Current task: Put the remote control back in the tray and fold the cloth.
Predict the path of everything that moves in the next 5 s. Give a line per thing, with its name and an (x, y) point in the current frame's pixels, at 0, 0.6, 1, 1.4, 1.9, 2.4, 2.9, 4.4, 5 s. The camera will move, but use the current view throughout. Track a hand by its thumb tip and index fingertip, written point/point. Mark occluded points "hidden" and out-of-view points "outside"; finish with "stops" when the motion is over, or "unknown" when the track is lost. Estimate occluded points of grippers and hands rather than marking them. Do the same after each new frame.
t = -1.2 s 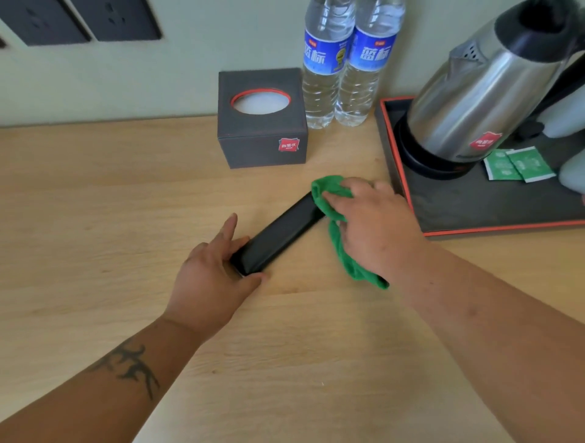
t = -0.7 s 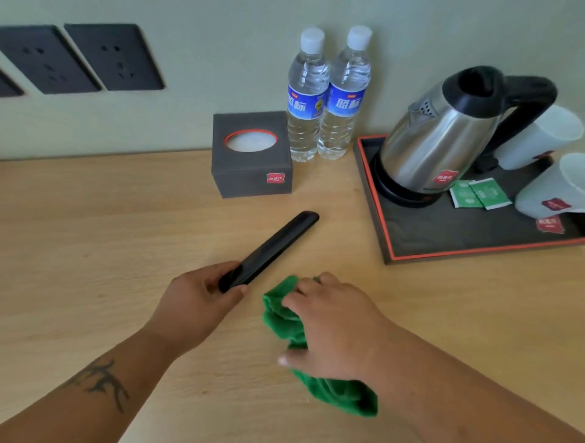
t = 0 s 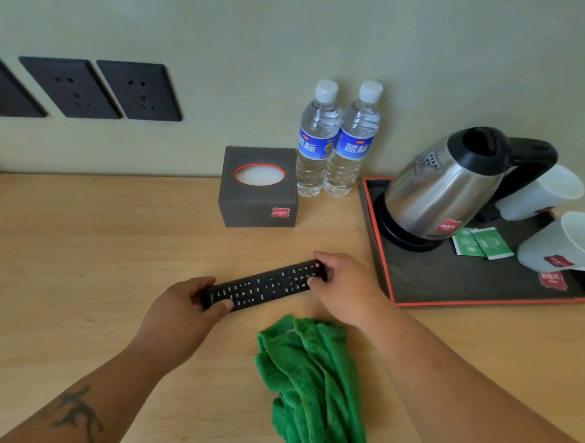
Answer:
black remote control: (263, 286) (290, 284) (382, 273) (441, 270) (443, 277) (450, 277) stops
green cleaning cloth: (311, 379) (311, 379) (311, 379) (311, 379) (311, 379) (311, 379) (299, 372) (158, 302) (124, 282)
left hand: (228, 301)/(214, 274) (254, 308)/(246, 270) (344, 292)/(336, 252) (412, 285)/(396, 248) (416, 291)/(401, 260) (379, 303)/(367, 301) (330, 330)/(316, 320) (92, 255)/(105, 168) (49, 250)/(83, 214)
right hand: (311, 276)/(313, 249) (347, 285)/(342, 269) (440, 278)/(435, 266) (498, 277)/(489, 262) (499, 288)/(483, 266) (449, 303)/(446, 292) outside/(303, 323) (229, 221)/(228, 178) (196, 241)/(199, 219)

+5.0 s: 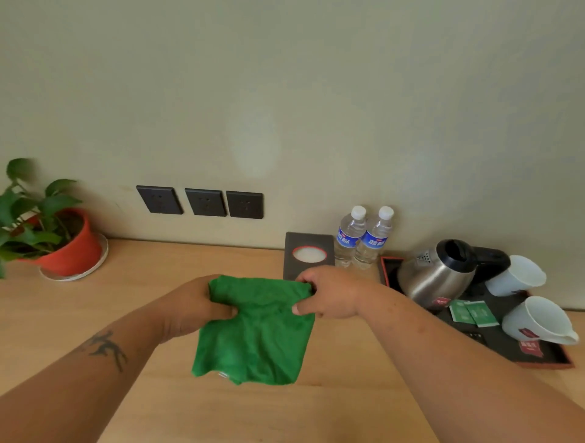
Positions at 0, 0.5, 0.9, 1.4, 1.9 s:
green cleaning cloth: (256, 329) (240, 325) (242, 299) (244, 279) (236, 273)
left hand: (238, 313)/(245, 294) (243, 359)/(246, 327) (243, 326)/(246, 300) (239, 303)/(249, 281) (256, 290)/(249, 297)
right hand: (295, 310)/(294, 297) (261, 353)/(251, 322) (253, 323)/(253, 295) (256, 301)/(256, 276) (257, 293)/(262, 296)

